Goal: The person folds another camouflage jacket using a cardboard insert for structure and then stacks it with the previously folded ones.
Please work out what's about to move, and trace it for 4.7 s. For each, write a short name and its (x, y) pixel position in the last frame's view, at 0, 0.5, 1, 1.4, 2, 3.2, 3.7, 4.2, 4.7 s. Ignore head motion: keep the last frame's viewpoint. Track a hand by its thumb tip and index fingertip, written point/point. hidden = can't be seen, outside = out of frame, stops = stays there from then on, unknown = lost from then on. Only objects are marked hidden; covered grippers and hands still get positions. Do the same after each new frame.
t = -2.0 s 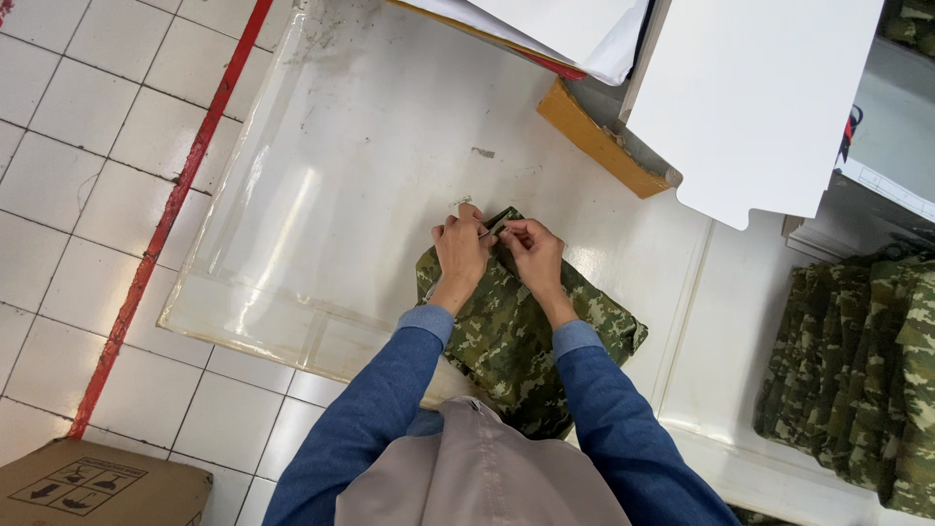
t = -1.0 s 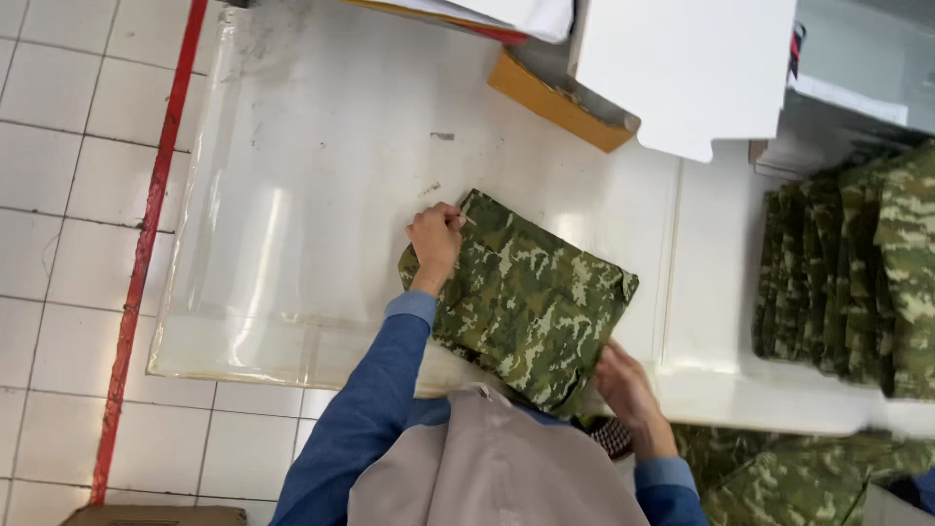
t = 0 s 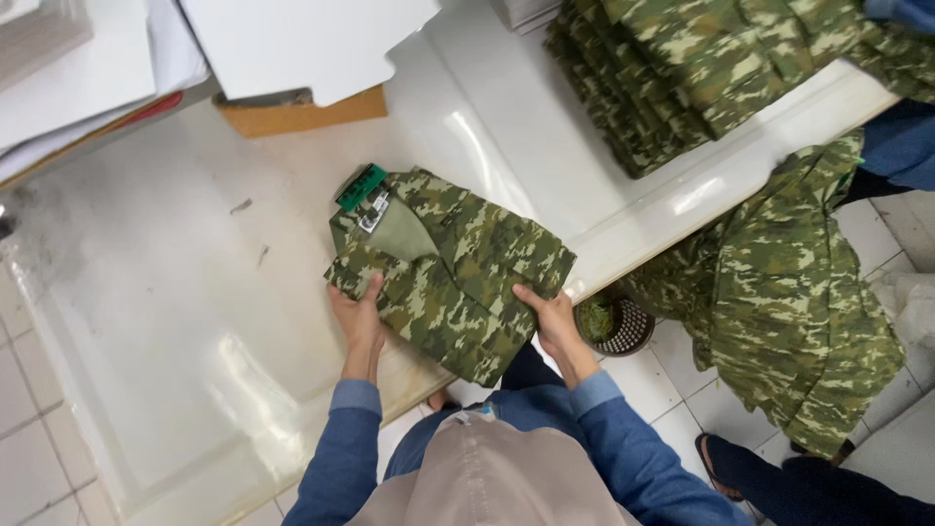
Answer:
folded camouflage jacket: (450, 270) outside outside stops
camouflage jacket with green tag: (789, 307) (789, 307) (789, 307) (804, 303) (754, 313) (446, 281) (430, 286) (412, 287) (422, 277)
red thread snips with blue cord: outside outside outside outside outside outside outside (364, 197) outside
light green ribbon tie: hidden hidden (932, 119) (881, 125) (753, 141) (373, 185) (336, 178) (327, 195) (350, 276)
left hand: (384, 263)/(332, 279) outside (610, 65)/(587, 55) (570, 283)/(556, 240) (517, 360)/(498, 312) (373, 205)/(368, 200) (346, 195)/(349, 196) (342, 205)/(351, 221) (364, 298)/(366, 288)
right hand: (520, 290)/(538, 279) (878, 27)/(889, 28) (835, 124)/(830, 131) (888, 252)/(859, 252) (645, 254)/(628, 259) outside outside (367, 208)/(369, 199) outside

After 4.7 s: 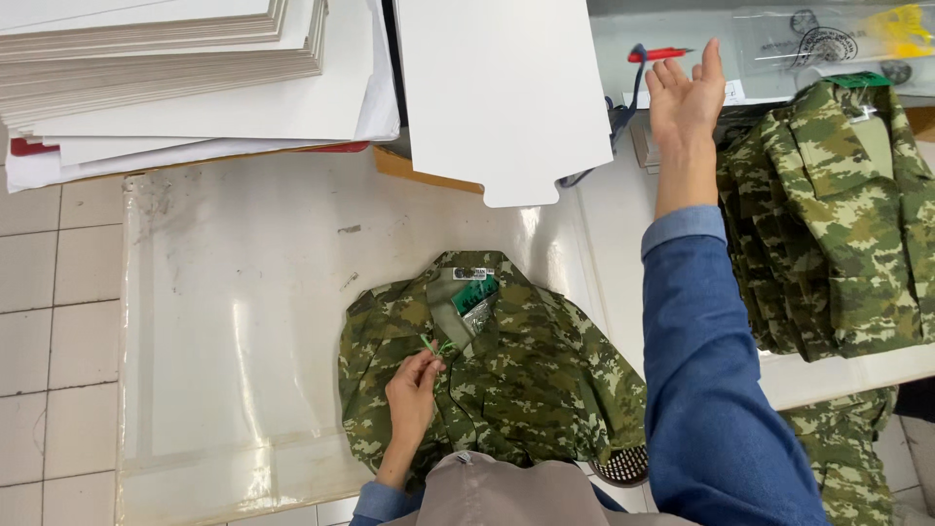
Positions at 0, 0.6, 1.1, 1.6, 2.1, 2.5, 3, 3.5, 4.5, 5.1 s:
camouflage jacket with green tag: (489, 373) (489, 373) (490, 379) (514, 387) (553, 400) (497, 326) (410, 338) (443, 359) (443, 334) (459, 312)
light green ribbon tie: (435, 348) (625, 401) hidden hidden hidden hidden hidden hidden hidden hidden
left hand: (435, 369)/(440, 359) (532, 415)/(530, 392) (390, 328)/(374, 307) unknown
right hand: (713, 59)/(702, 76) (645, 435)/(650, 427) (614, 386)/(644, 376) unknown

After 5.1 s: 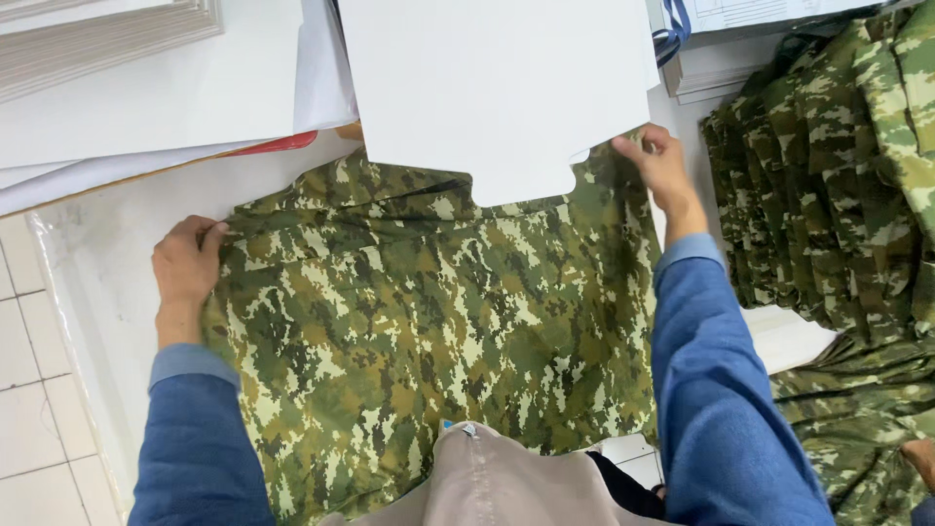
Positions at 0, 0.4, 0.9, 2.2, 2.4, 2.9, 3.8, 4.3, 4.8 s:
camouflage jacket with green tag: (446, 314) (428, 311) (417, 363) stops
white cardboard insert: (497, 85) (497, 85) (497, 85) (476, 58) (474, 69) (469, 84) (477, 418) (419, 400) (386, 443)
left hand: (221, 233)/(215, 236) (268, 238)/(231, 224) (262, 355)/(223, 336) (315, 485)/(269, 476) (343, 478)/(298, 465) (368, 463)/(331, 444) (400, 441)/(401, 424) (319, 441)/(326, 423) (277, 447)/(262, 429)
right hand: (623, 150)/(642, 155) (591, 156)/(619, 132) (625, 287)/(654, 258) (510, 250)/(494, 207) (513, 263)/(499, 218) (505, 241)/(507, 210) (505, 425)/(523, 393) (480, 392)/(476, 357) (489, 409)/(532, 363)

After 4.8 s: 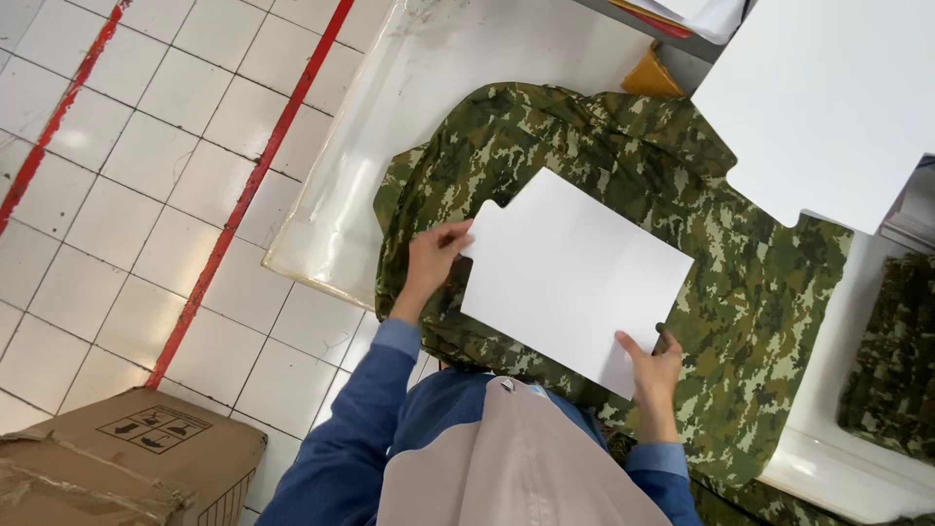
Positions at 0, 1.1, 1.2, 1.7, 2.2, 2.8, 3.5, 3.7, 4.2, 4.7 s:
camouflage jacket with green tag: (614, 248) (627, 261) (625, 260) (619, 257) (616, 255) (617, 241) (615, 247) (621, 251) (613, 249) (633, 250)
white cardboard insert: (573, 281) (508, 225) (506, 228) (502, 216) (510, 169) stops
left hand: (467, 239)/(461, 223) (424, 222)/(409, 190) (423, 223)/(404, 187) (394, 256)/(390, 273) (464, 357)/(436, 349) (513, 237)/(491, 250) (496, 235)/(474, 194) (460, 239)/(448, 221) (460, 218)/(447, 209) (458, 216)/(447, 207)
right hand: (615, 340)/(663, 335) (558, 292)/(592, 273) (555, 292)/(583, 267) (551, 285)/(572, 261) (546, 289)/(552, 277) (553, 298)/(559, 290) (575, 272)/(576, 269) (571, 276)/(576, 272) (809, 418)/(831, 401) (615, 343)/(631, 313)

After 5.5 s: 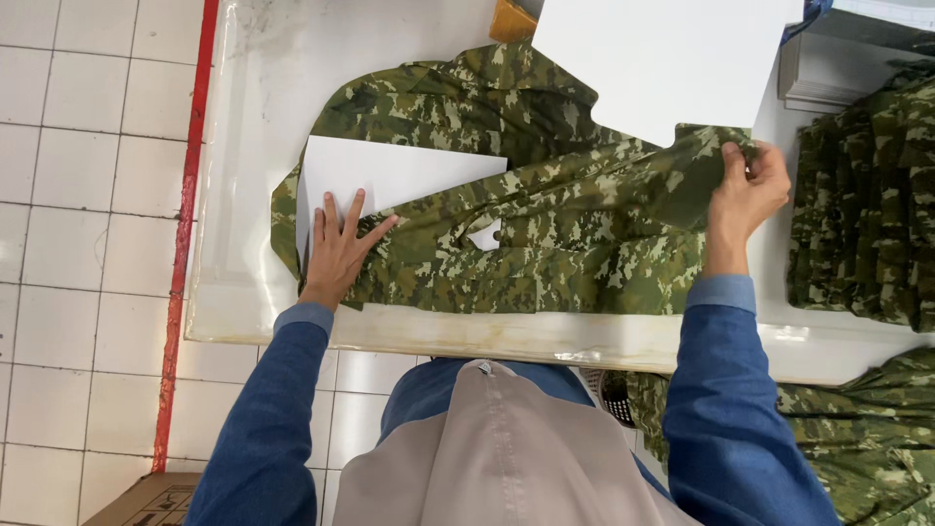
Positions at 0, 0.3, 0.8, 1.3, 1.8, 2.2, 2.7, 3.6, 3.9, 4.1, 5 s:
camouflage jacket with green tag: (519, 197) (517, 195) (527, 204) (514, 208) (516, 190) (508, 209) (516, 242) (502, 238) (503, 244) stops
left hand: (347, 243)/(397, 224) (341, 243)/(397, 224) (339, 242)/(399, 224) (354, 233)/(377, 208) (356, 237)/(380, 191) (350, 229)/(375, 193) (349, 211)/(344, 196) (417, 235)/(386, 171) (418, 238)/(387, 173) (419, 238)/(381, 173) (422, 194)/(376, 174)
right hand: (731, 155)/(739, 157) (773, 213)/(761, 217) (756, 243)/(763, 214) (665, 271)/(689, 268) (605, 191)/(610, 172) (473, 170)/(471, 176) (415, 319)/(421, 320) (692, 232)/(710, 251) (712, 272)/(747, 286) (644, 232)/(677, 213) (684, 433)/(702, 394)

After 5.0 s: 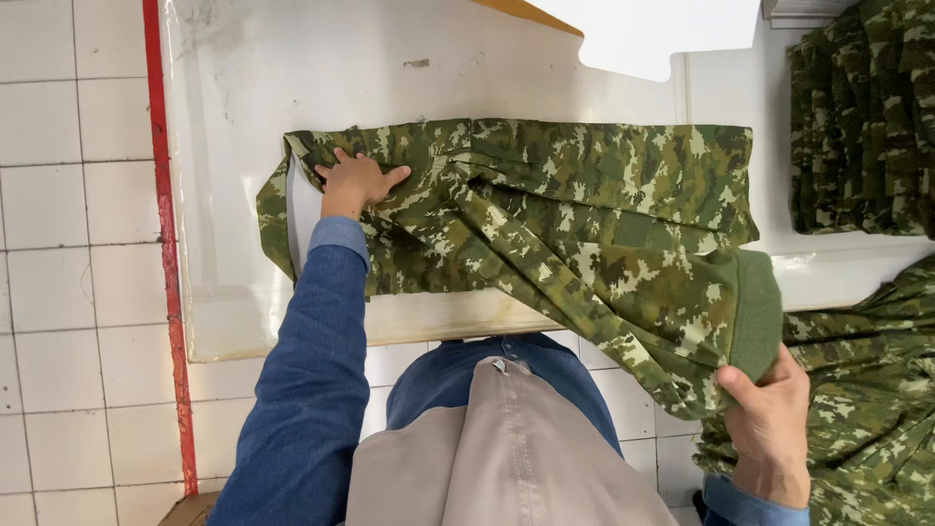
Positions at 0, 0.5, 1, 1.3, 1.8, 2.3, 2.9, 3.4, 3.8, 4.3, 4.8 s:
camouflage jacket with green tag: (511, 212) (503, 207) (514, 197) (507, 210) (550, 237) (534, 223) (517, 232) (478, 224) (477, 228) (491, 223) (486, 239)
white cardboard insert: (302, 212) (302, 212) (302, 212) (302, 212) (359, 221) (367, 212) stops
left hand: (413, 173)/(361, 160) (418, 192)/(357, 157) (404, 241)/(363, 160) (385, 251)/(367, 160) (439, 250)/(422, 211) (403, 232)/(403, 235) (406, 230)/(400, 240) (409, 238)/(399, 233) (413, 240)/(401, 236) (405, 245)/(395, 248) (397, 244)/(393, 242)
right hand: (720, 375)/(731, 334) (708, 389)/(697, 367) (712, 253)/(702, 260) (655, 161)/(649, 152) (628, 212)/(634, 192) (426, 252)/(443, 247) (392, 211)/(371, 186) outside outside (406, 224)/(391, 224) (379, 221)/(379, 231)

